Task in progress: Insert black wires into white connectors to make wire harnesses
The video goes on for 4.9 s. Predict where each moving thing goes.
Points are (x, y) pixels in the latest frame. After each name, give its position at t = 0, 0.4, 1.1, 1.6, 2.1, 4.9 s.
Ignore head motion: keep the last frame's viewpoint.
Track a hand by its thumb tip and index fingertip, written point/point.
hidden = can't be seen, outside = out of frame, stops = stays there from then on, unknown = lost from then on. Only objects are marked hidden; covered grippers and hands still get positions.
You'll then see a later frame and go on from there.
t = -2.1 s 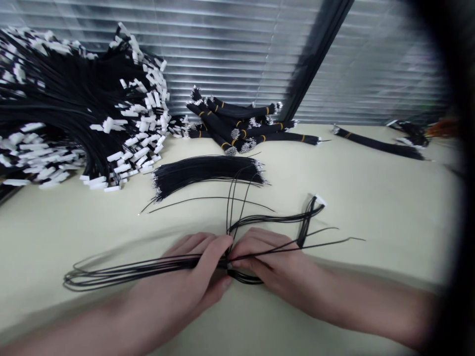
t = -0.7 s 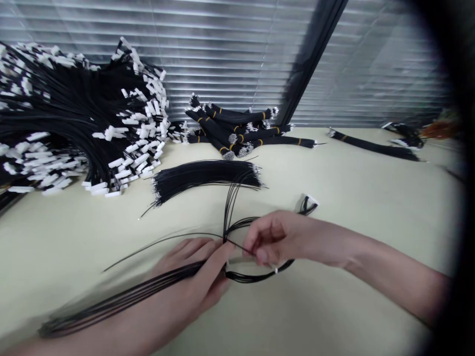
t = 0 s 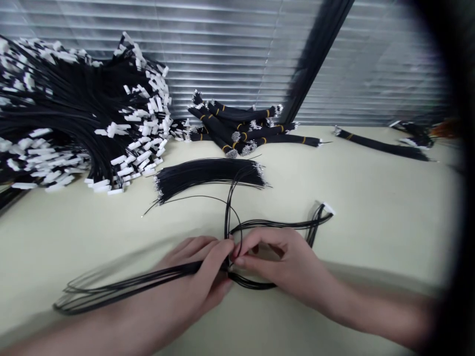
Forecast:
right hand: (237, 261)/(239, 263) (235, 261)/(238, 263) (234, 263)/(239, 265) (233, 266)/(239, 269) (241, 238)/(237, 247) (237, 265)/(246, 271)

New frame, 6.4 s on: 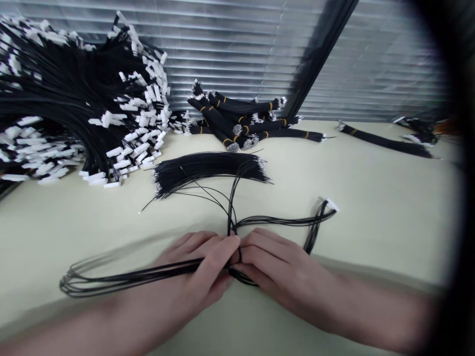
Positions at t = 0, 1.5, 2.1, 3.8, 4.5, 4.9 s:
right hand: (242, 265)/(241, 275) (237, 263)/(237, 272) (239, 257)/(244, 270) (240, 258)/(243, 259) (241, 260)/(236, 266) (242, 263)/(241, 263)

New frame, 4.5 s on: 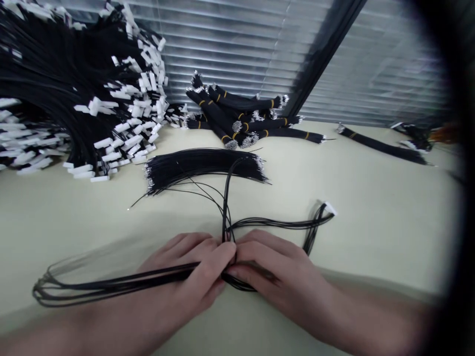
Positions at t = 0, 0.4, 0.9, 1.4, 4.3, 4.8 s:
black wire harness with white connectors: (226, 263) (227, 261) (227, 263) (226, 264) (213, 271) (222, 285)
right hand: (235, 264)/(230, 271) (236, 269)/(235, 268) (242, 271)/(229, 264) (248, 280)/(226, 279) (217, 311)/(208, 228) outside/(184, 284)

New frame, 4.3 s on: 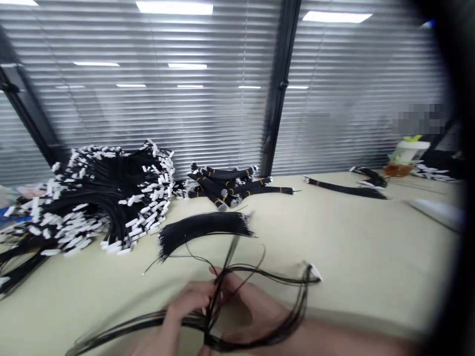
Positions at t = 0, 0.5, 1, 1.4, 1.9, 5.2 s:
black wire harness with white connectors: (211, 314) (221, 322) (236, 314) (241, 255) (259, 257) (332, 209)
right hand: outside/(207, 280) outside/(191, 326) (240, 280)/(250, 311) (248, 236)/(235, 248) (238, 251)/(240, 269) (249, 318)/(226, 299)

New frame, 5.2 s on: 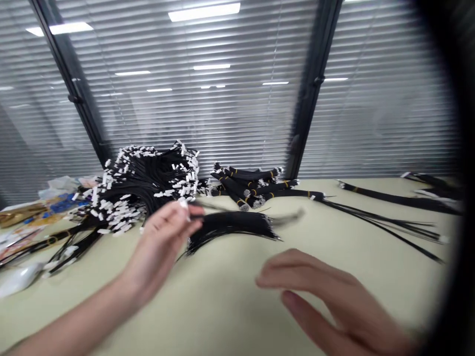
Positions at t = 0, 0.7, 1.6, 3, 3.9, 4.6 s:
black wire harness with white connectors: (186, 206) (231, 269) (243, 305) stops
pair of thin black wires: hidden hidden hidden hidden (272, 257) (310, 273)
left hand: (188, 209)/(192, 212) (229, 258)/(228, 263) (251, 322)/(250, 284) (256, 341)/(249, 286) (258, 333)/(247, 285) (258, 332)/(247, 284)
right hand: (281, 308)/(260, 286) (249, 260)/(245, 266) (243, 268)/(241, 279) (276, 217)/(273, 221) (244, 286)/(247, 291) (250, 287)/(246, 293)

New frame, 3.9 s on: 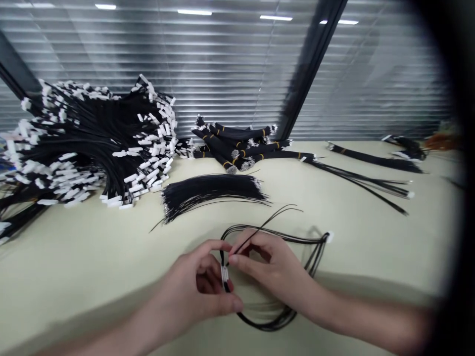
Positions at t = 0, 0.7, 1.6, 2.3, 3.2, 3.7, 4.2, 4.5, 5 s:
pair of thin black wires: (263, 223) (308, 239) (289, 253) (296, 268) (288, 240) (286, 246) (284, 246) (283, 251) (288, 266)
left hand: (244, 301)/(231, 251) (244, 301)/(231, 250) (247, 305)/(233, 252) (247, 306)/(235, 254) (243, 289)/(230, 247) (246, 295)/(233, 251) (247, 295)/(232, 251) (245, 296)/(232, 250) (241, 298)/(232, 252)
right hand: (230, 256)/(233, 261) (235, 256)/(232, 263) (236, 263)/(231, 273) (234, 270)/(233, 282) (233, 257)/(233, 260) (232, 263)/(229, 263) (233, 259)/(229, 266) (235, 262)/(230, 268) (238, 269)/(232, 279)

